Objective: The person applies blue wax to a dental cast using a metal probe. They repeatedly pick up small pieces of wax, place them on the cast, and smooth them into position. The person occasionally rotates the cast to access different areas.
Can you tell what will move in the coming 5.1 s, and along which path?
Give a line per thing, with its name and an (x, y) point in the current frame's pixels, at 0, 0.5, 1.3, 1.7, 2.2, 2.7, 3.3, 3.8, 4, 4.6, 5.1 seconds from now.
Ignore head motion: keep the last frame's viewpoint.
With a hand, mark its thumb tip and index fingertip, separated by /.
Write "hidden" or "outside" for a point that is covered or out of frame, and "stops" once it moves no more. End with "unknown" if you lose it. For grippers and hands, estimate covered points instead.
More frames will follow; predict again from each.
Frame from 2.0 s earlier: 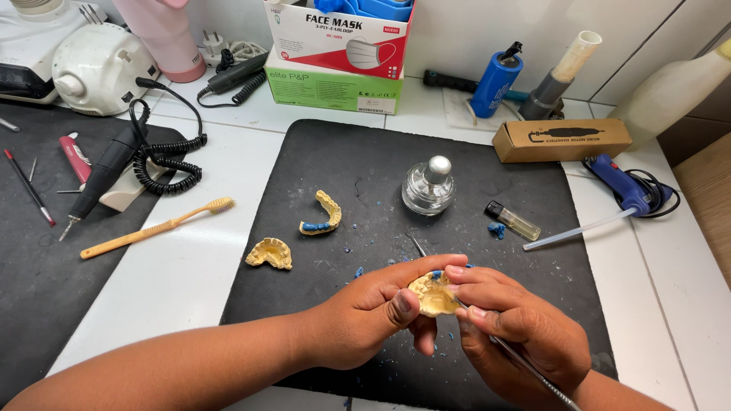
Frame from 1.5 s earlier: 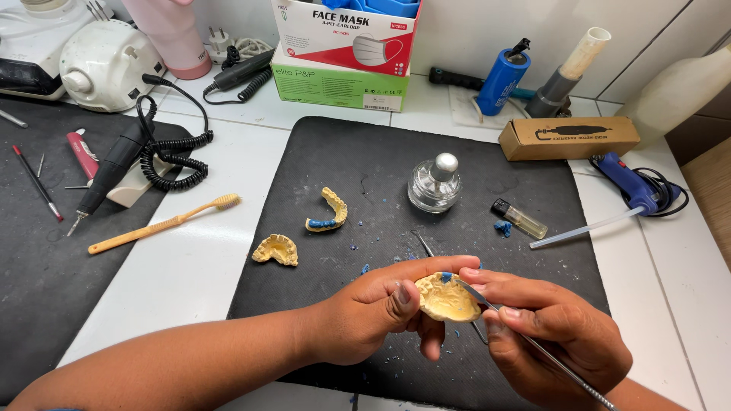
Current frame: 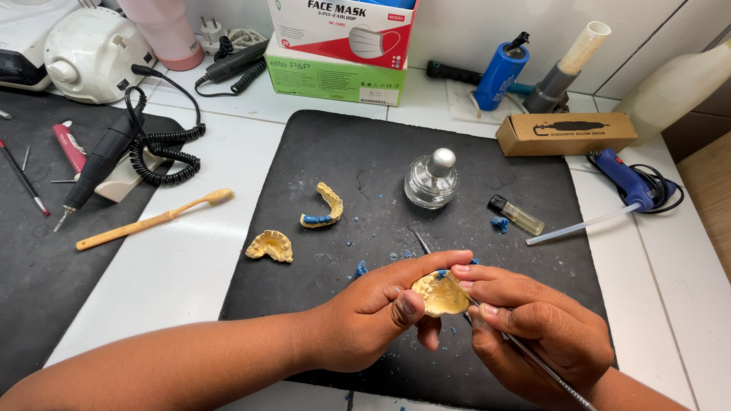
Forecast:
yellow dental cast with blue wax tooth: (441, 293) (441, 289) (380, 254) (397, 220) (400, 234) (381, 246) (387, 233) (400, 237) (401, 241) (393, 238) (376, 214)
metal wax carver with flat blade: (530, 354) (537, 355) (529, 279) (520, 284) (520, 284) (520, 284) (520, 284) (520, 284) (520, 284) (520, 276) (527, 300)
clear lighter with black top: (516, 215) (516, 215) (516, 215) (513, 211) (513, 259) (513, 272) (529, 255) (512, 229) (513, 226) (516, 236) (516, 236)
left hand: (415, 296)/(465, 257) (410, 292)/(462, 255) (382, 220)/(395, 238) (383, 190)/(422, 204) (392, 246)/(426, 208) (382, 242)/(410, 224) (393, 233)/(404, 208) (406, 241)/(407, 214) (410, 241)/(405, 219) (402, 232)/(398, 215) (390, 218)/(390, 196)
right hand: (470, 313)/(490, 315) (470, 316)/(489, 316) (521, 249)/(527, 236) (516, 223)/(519, 211) (530, 227)/(529, 223) (527, 281)/(519, 260) (526, 276)/(535, 256) (526, 252)/(523, 232) (527, 248)/(530, 217) (540, 278)/(540, 266) (535, 304)/(556, 305)

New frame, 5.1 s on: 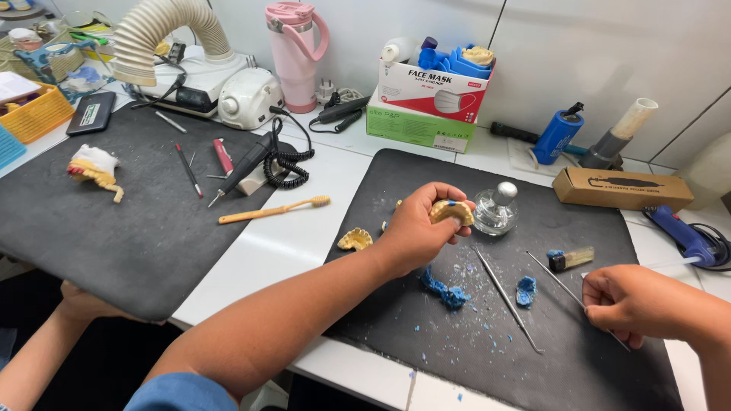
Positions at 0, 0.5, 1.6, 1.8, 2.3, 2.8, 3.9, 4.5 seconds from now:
yellow dental cast with blue wax tooth: (451, 212) (478, 221) (482, 244) stops
metal wax carver with flat blade: (577, 299) (617, 237) (569, 237) (565, 240) (563, 246) stops
left hand: (463, 215)/(463, 200) (468, 231)/(487, 205) (482, 267)/(495, 225) (481, 268)/(496, 226) stops
right hand: (586, 314)/(607, 316) (616, 264)/(603, 262) (518, 272)/(532, 251) (515, 274)/(527, 252) (515, 281)/(524, 259) (513, 288)/(528, 265) (517, 287)/(530, 263) (517, 285)/(535, 264)

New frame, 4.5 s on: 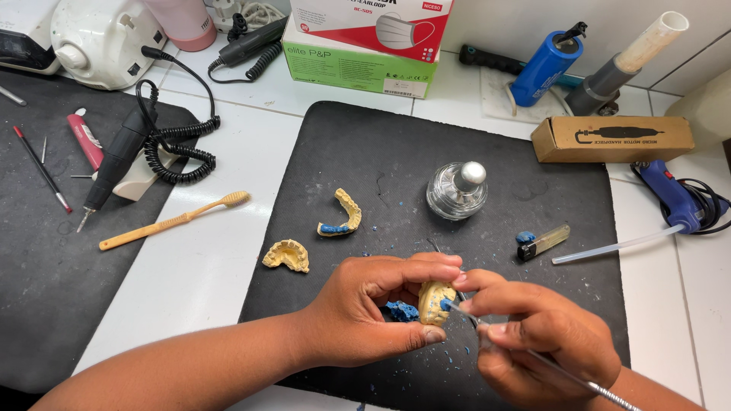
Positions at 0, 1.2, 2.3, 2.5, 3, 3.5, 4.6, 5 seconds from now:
right hand: (478, 341)/(503, 331) (473, 341)/(494, 334) (471, 332)/(490, 330) (469, 326)/(489, 320) (468, 323)/(488, 317) (483, 330)/(498, 322) (471, 328)/(493, 325) (472, 330)/(494, 325)

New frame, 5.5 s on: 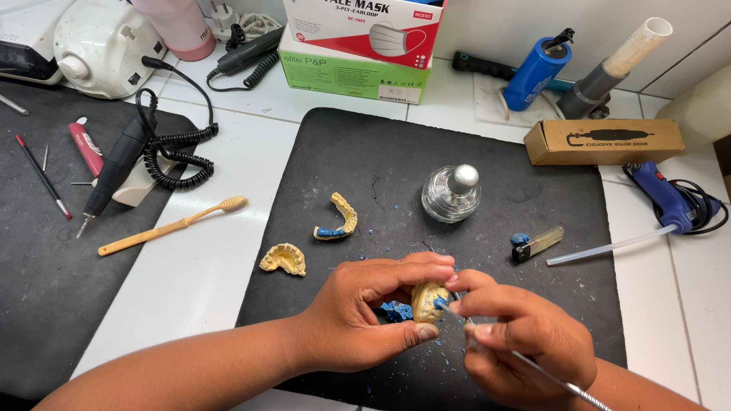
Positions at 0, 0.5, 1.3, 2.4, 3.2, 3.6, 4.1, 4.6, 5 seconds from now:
yellow dental cast with blue wax tooth: (429, 303) (429, 300) (420, 285) (416, 297) (415, 309) (417, 309) (415, 312) stops
metal wax carver with flat blade: (533, 364) (532, 374) (509, 349) (492, 377) (514, 365) (516, 371) stops
left hand: (431, 335)/(449, 272) (427, 328)/(445, 269) (400, 271)/(430, 246) (409, 301)/(422, 282) (407, 314)/(420, 300) stops
right hand: (463, 333)/(484, 325) (461, 340)/(477, 334) (450, 306)/(451, 268) (431, 327)/(438, 306) (486, 350)/(491, 332) (467, 347)/(475, 351) (466, 350)/(468, 349) (469, 349)/(471, 351) (471, 349)/(475, 352)

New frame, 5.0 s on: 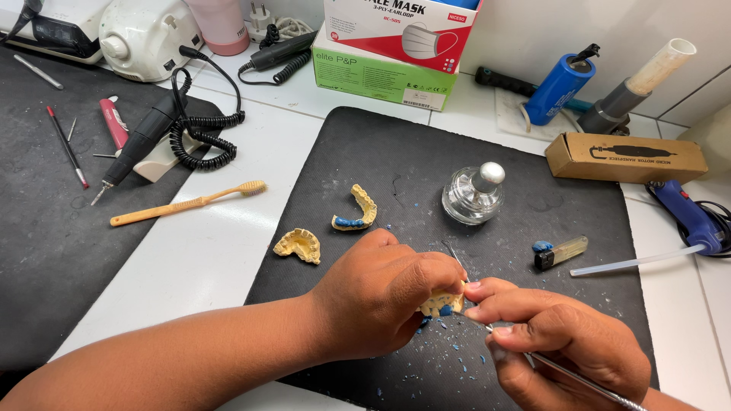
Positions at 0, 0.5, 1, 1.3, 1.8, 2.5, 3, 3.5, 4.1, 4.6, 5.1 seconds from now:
yellow dental cast with blue wax tooth: (442, 301) (442, 287) (455, 285) (435, 258) (445, 291) (444, 292) (445, 293) (442, 296) (445, 299) (443, 295) (427, 288)
metal wax carver with flat blade: (553, 364) (598, 334) (612, 295) (609, 298) (548, 359) (545, 361) (547, 360) (555, 369) (554, 364) (574, 379) (584, 271)
left hand: (435, 304)/(454, 279) (431, 296)/(465, 261) (437, 275)/(497, 247) (421, 275)/(465, 218) (428, 295)/(467, 262) (427, 283)/(456, 260) (436, 284)/(456, 262) (423, 301)/(465, 272) (432, 300)/(470, 273) (422, 302)/(470, 276) (438, 291)/(445, 267)
right hand: (498, 343)/(507, 341) (522, 312)/(529, 306) (544, 275)/(550, 272) (547, 286)/(551, 278) (485, 331)/(502, 322) (477, 327)/(492, 329) (479, 325)/(500, 328) (491, 338)/(509, 336) (484, 323)/(511, 329) (494, 339)/(516, 348) (527, 258)/(531, 254)

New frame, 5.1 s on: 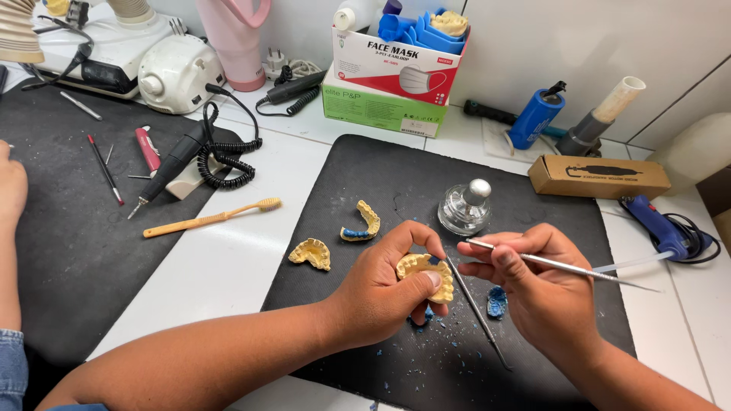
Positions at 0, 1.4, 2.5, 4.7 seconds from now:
yellow dental cast with blue wax tooth: (426, 277) (418, 269) (294, 136) (368, 226)
metal wax carver with flat blade: (560, 265) (585, 266) (540, 295) (540, 295)
left hand: (435, 279)/(440, 259) (447, 294)/(447, 261) (325, 147)/(299, 120) (380, 250)/(382, 198)
right hand: (508, 251)/(511, 248) (545, 266)/(556, 270) (604, 275)/(596, 268) (513, 236)/(525, 215)

